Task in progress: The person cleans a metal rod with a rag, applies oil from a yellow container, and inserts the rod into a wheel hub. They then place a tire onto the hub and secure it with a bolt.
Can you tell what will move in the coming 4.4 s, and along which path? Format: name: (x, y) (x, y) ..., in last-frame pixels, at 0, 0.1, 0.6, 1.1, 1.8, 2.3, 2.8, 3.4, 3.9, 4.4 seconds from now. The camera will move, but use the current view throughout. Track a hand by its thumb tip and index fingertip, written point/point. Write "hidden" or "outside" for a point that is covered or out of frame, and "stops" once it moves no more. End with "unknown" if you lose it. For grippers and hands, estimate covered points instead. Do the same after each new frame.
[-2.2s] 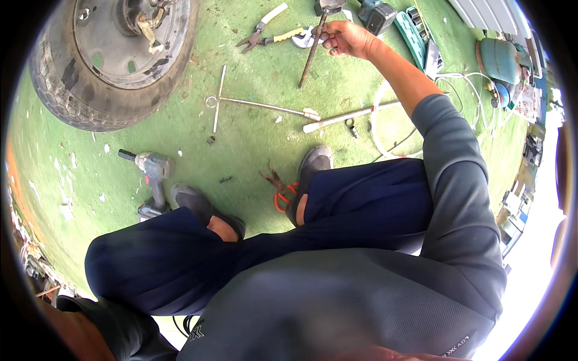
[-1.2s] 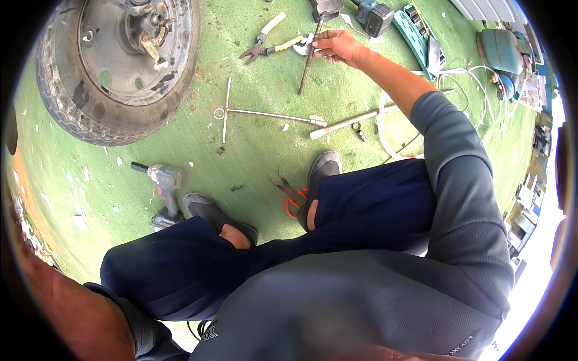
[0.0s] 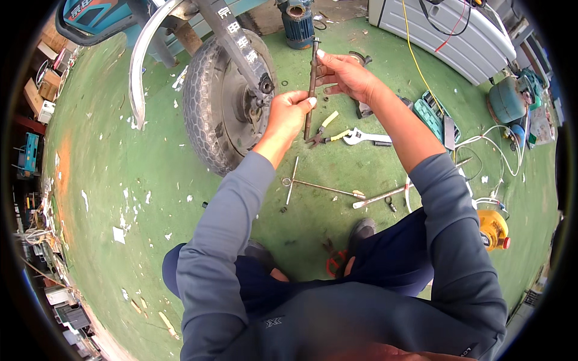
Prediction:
long metal axle rod: (312, 88) (308, 94) (318, 107) (326, 108) (331, 115) hidden hidden (465, 272) (439, 309) (460, 308)
stained white rag: hidden hidden hidden hidden hidden hidden (422, 275) (422, 275) (422, 275) (432, 246)
left hand: (314, 101)/(314, 98) (311, 101)/(314, 101) (315, 111)/(324, 112) (315, 111)/(323, 110) (320, 110)/(328, 114) (271, 175)/(271, 180) (364, 131)/(359, 137) (396, 231)/(397, 225) (395, 281)/(400, 281) (434, 235)/(436, 229)
right hand: (318, 56)/(312, 66) (329, 44)/(316, 55) (331, 53)/(325, 60) (332, 58)/(336, 70) (330, 62)/(336, 75) (298, 132)/(303, 136) unknown

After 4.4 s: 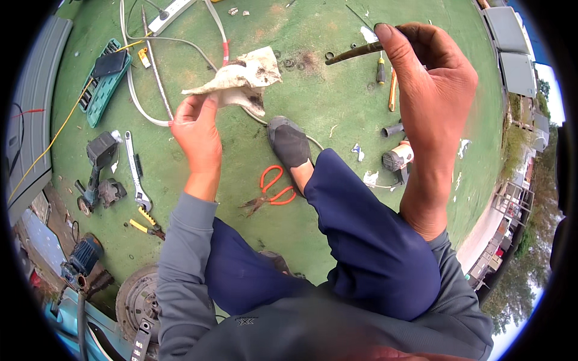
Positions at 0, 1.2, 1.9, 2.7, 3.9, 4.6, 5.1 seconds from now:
long metal axle rod: (366, 50) (171, 158) (172, 169) (160, 164) (152, 162) (159, 152) (173, 157)
stained white rag: (238, 79) (190, 137) (129, 176) (184, 162) (182, 155) (189, 153) (198, 164)
left hand: (212, 97)/(206, 91) (163, 158)/(178, 133) (115, 189)/(116, 171) (159, 164)/(171, 152) (169, 155)/(172, 142) (170, 151)/(175, 145) (180, 154)/(190, 150)
right hand: (381, 31)/(393, 35) (205, 169)/(205, 168) (226, 183)/(230, 185) (202, 179)/(206, 165) (199, 168)/(198, 158) (208, 181)/(212, 181) (209, 178)/(216, 194)

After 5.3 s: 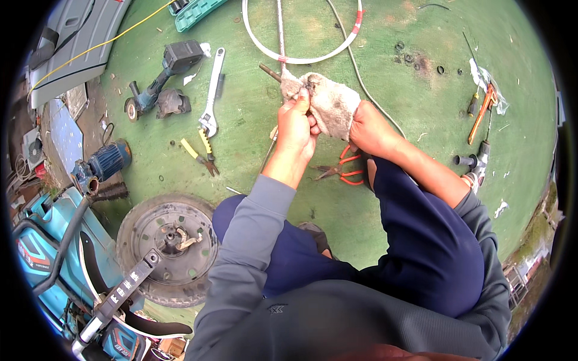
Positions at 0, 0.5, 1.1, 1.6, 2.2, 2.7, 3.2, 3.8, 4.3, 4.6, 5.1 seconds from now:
long metal axle rod: (301, 95) (287, 85) (268, 84) (273, 84) (275, 82) (279, 87) (271, 83) (301, 98) (285, 94) (293, 96) (288, 99)
stained white rag: (322, 101) (310, 85) (301, 88) (308, 84) (307, 91) (299, 85) (291, 87) (263, 76) (237, 74) (247, 72) (279, 84)
left hand: (302, 86)/(314, 92) (275, 80)/(295, 64) (275, 99)/(288, 72) (277, 101)/(288, 67) (295, 96)/(294, 74) (286, 101)/(282, 72) (283, 102)/(281, 75) (248, 82)/(248, 68) (218, 82)/(220, 65) (233, 89)/(238, 71) (259, 79)/(271, 68)
right hand: (330, 114)/(334, 132) (347, 88)/(333, 101) (347, 87)/(327, 96) (357, 71)/(327, 79) (323, 111)/(324, 105) (356, 72)/(344, 80) (330, 109)/(329, 98) (345, 122)/(347, 115) (343, 115)/(345, 100) (341, 115)/(344, 102) (331, 125)/(336, 126)

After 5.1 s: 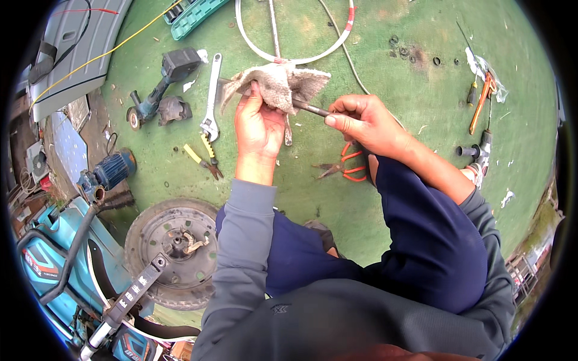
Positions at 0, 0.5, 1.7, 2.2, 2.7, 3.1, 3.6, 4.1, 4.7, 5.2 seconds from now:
long metal axle rod: (284, 99) (284, 108) (294, 91) (290, 90) (288, 87) (298, 88) (302, 90) (306, 95) (316, 102) (313, 116)
stained white rag: (275, 85) (256, 85) (275, 79) (272, 81) (271, 84) (286, 86) (287, 84) (286, 84) (301, 94) (301, 95)
left hand: (256, 82)/(266, 70) (237, 84)/(244, 80) (266, 95)/(273, 70) (251, 84)/(269, 65) (274, 89)/(277, 70) (293, 96)/(293, 77) (293, 99)/(294, 77) (295, 99)/(297, 78) (310, 105)/(310, 88) (317, 108)/(317, 98)
right hand: (328, 123)/(334, 123) (333, 134)/(339, 127) (342, 126)/(349, 113) (342, 130)/(349, 118) (344, 131)/(338, 128) (337, 129)/(336, 124) (341, 123)/(345, 116) (346, 117)/(354, 110) (331, 153)/(330, 155) (344, 89)/(339, 84)

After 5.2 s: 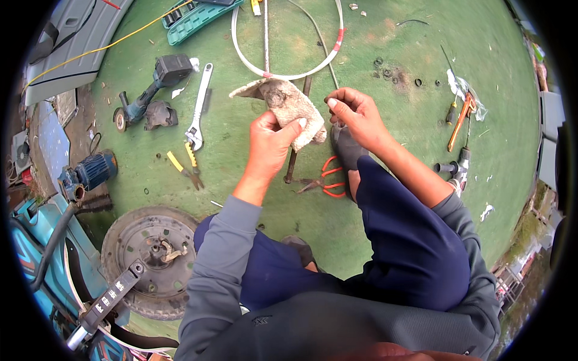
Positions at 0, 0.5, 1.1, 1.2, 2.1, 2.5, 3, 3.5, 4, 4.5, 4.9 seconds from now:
long metal axle rod: (299, 129) (292, 115) (290, 117) (289, 115) (292, 119) (275, 110) (275, 103) (295, 96) (294, 90) (281, 93) (281, 102)
stained white rag: (289, 108) (286, 103) (285, 108) (282, 106) (272, 104) (246, 100) (292, 118) (303, 121) (299, 118) (296, 108) (290, 107)
left hand: (303, 121)/(303, 112) (300, 128)/(302, 109) (300, 123)/(305, 108) (297, 118)/(299, 105) (269, 102)/(273, 92) (245, 99)/(250, 94) (306, 124)/(312, 110) (313, 125)/(316, 111) (300, 118)/(306, 113) (313, 113)/(315, 104) (306, 108)/(306, 102)
right hand: (330, 105)/(324, 101) (329, 104)/(326, 93) (336, 108)/(329, 97) (339, 104)/(331, 98) (317, 111)/(310, 107) (319, 141)/(319, 122) (317, 129)/(317, 138) (321, 120)/(317, 127) (319, 116)/(332, 125) (321, 134)/(324, 119) (328, 130)/(334, 122)

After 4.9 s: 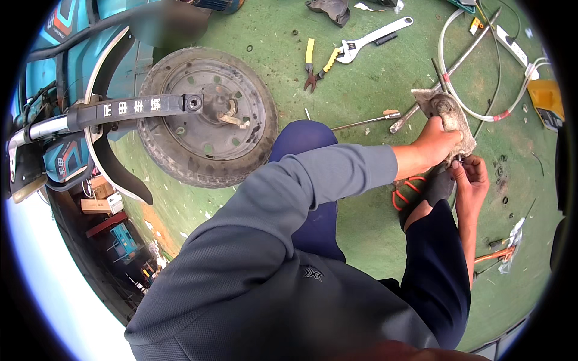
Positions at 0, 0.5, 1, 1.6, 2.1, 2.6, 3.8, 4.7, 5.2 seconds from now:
long metal axle rod: (445, 108) (449, 107) (430, 60) (400, 66) (439, 90) (426, 99) (442, 129) (454, 145) (461, 151)
stained white rag: (447, 119) (410, 78) (373, 34) (355, 39) (383, 71) (383, 78) (415, 102) (431, 114) (440, 118)
yellow oil jug with red cap: (547, 102) (547, 102) (547, 102) (547, 102) (547, 102) (549, 103) (524, 159) (515, 160) (520, 169)
left hand: (458, 134)/(459, 129) (423, 74)/(426, 82) (362, 24)/(387, 34) (330, 31)/(349, 25) (384, 58)/(390, 62) (385, 72)/(388, 72) (424, 97)/(424, 98) (435, 108)/(435, 106) (445, 114)/(445, 111)
right hand: (454, 164)/(461, 163) (478, 145)/(477, 137) (484, 104)/(485, 93) (446, 108)/(450, 95) (479, 106)/(480, 102) (542, 110)/(550, 103) (527, 231)/(520, 218) (506, 209)/(504, 200) (528, 224)/(527, 220)

